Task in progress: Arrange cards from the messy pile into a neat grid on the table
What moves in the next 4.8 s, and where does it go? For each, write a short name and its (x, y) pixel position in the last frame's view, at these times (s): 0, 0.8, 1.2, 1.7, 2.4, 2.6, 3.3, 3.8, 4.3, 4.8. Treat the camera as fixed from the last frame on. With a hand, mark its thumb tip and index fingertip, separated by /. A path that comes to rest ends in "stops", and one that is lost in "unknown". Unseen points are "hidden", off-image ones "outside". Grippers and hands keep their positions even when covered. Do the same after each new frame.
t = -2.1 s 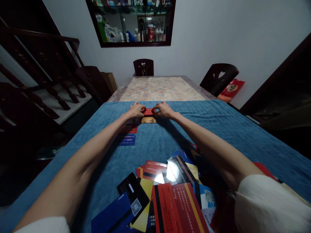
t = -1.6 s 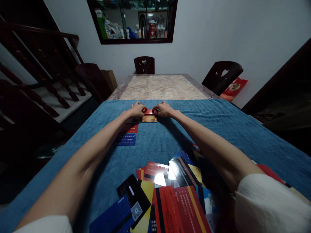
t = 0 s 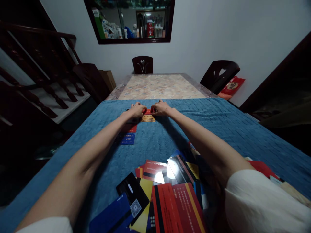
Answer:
blue card with white text: hidden (213, 166) (213, 166) (213, 166) (213, 166) (212, 166) (220, 163) (214, 158) (218, 153) (222, 155)
left hand: (141, 115)/(146, 113) (151, 115)/(153, 113) (166, 126)/(169, 126) (188, 148)/(192, 148) (206, 174)/(201, 163) (207, 173)/(200, 162) (205, 157)/(203, 161) (198, 151)/(203, 153) (197, 152)/(201, 155) (204, 150)/(208, 144)
right hand: (151, 114)/(152, 112) (165, 111)/(162, 112) (179, 120)/(177, 122) (207, 143)/(204, 145) (218, 174)/(210, 162) (218, 174)/(210, 162) (224, 162)/(213, 157) (222, 158)/(214, 156) (228, 152)/(221, 149) (229, 150)/(220, 143)

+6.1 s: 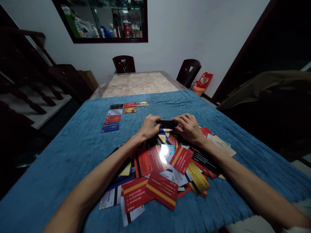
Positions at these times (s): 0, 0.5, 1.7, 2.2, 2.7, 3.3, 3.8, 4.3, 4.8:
blue card with white text: (168, 124) (166, 124) (137, 130) (117, 130) (101, 128) (102, 131) stops
left hand: (158, 124)/(162, 124) (158, 123)/(161, 122) (136, 131)/(140, 121) (122, 134)/(124, 120) (105, 132)/(109, 121) (105, 134)/(109, 129) stops
right hand: (175, 125)/(171, 121) (175, 127)/(172, 119) (154, 131)/(149, 120) (138, 132)/(133, 121) (121, 130)/(116, 122) (119, 133)/(118, 127) (119, 132)/(117, 127) (118, 132)/(117, 127) (128, 124)/(125, 122)

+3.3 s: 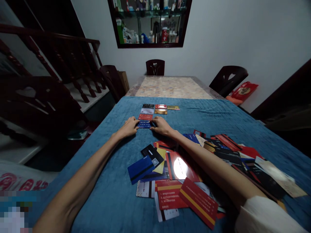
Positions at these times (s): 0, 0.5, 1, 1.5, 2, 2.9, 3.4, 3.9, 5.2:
black card with light text: (187, 146) (187, 146) (187, 146) (187, 146) (187, 146) (185, 146) (184, 142) (186, 141) (179, 129)
left hand: (138, 127)/(141, 124) (137, 127)/(140, 124) (137, 126)/(140, 125) (138, 126)/(141, 123) (151, 127)/(153, 125) (172, 146)/(188, 143) (173, 144)/(181, 141) (174, 139)/(178, 143) (171, 128)/(176, 126)
right hand: (150, 129)/(149, 123) (150, 129)/(148, 123) (149, 128)/(148, 123) (161, 122)/(158, 120) (183, 133)/(179, 132) (190, 145)/(187, 143) (188, 147)/(184, 142) (193, 141)/(187, 139) (183, 126)/(180, 125)

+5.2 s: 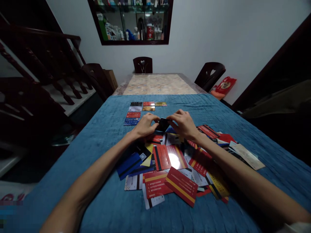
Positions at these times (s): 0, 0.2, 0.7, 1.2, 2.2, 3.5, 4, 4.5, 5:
black card with light text: (163, 124) (159, 125) (158, 124) (157, 122) (157, 122) (149, 113) (140, 104) (136, 103) (135, 103)
left hand: (157, 124)/(161, 122) (155, 120)/(159, 119) (152, 120)/(154, 120) (148, 122)/(155, 116) (147, 125)/(154, 119) (144, 119)/(148, 110) (135, 110)/(138, 104) (131, 106)/(134, 103) (131, 107)/(135, 104)
right hand: (168, 121)/(165, 121) (161, 120)/(159, 120) (163, 128)/(162, 128) (164, 121)/(161, 121) (162, 126)/(159, 119) (156, 119)/(154, 110) (145, 108)/(144, 103) (141, 105)/(138, 100) (141, 106)/(139, 103)

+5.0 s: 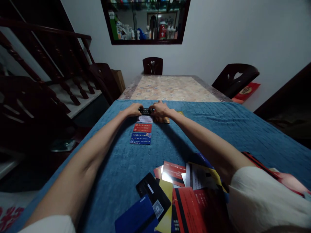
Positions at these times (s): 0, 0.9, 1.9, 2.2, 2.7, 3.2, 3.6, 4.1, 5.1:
dark red card with yellow stripe: (209, 210) (209, 210) (209, 210) (209, 210) (213, 212) (205, 193) (199, 184) (198, 173) (200, 162)
left hand: (140, 114)/(144, 111) (140, 114)/(144, 112) (163, 127)/(164, 129) (182, 148)/(184, 151) (211, 207)/(209, 187) (203, 181)/(204, 171) (199, 173)/(196, 167) (197, 176)/(194, 172) (186, 161)/(194, 162)
right hand: (152, 115)/(149, 110) (153, 114)/(150, 112) (175, 121)/(174, 123) (191, 136)/(189, 138) (216, 169)/(211, 169) (213, 183)/(207, 176) (203, 203)/(201, 178) (208, 191)/(203, 181) (213, 168)/(207, 165)

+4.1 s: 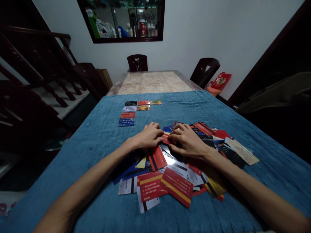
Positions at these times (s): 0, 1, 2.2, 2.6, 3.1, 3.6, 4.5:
dark red card with yellow stripe: (166, 138) (168, 132) (162, 122) (158, 122) (157, 123) (154, 121) (154, 124)
left hand: (164, 139)/(163, 138) (157, 132)/(163, 132) (154, 128)/(159, 126) (153, 122)/(156, 120) (151, 121)/(154, 121) (147, 121)/(150, 121) (146, 124)/(150, 122)
right hand: (169, 145)/(168, 141) (175, 133)/(172, 133) (169, 122)/(166, 122) (159, 119)/(157, 119) (160, 124)/(158, 124) (160, 122)/(158, 122) (160, 121)/(157, 121)

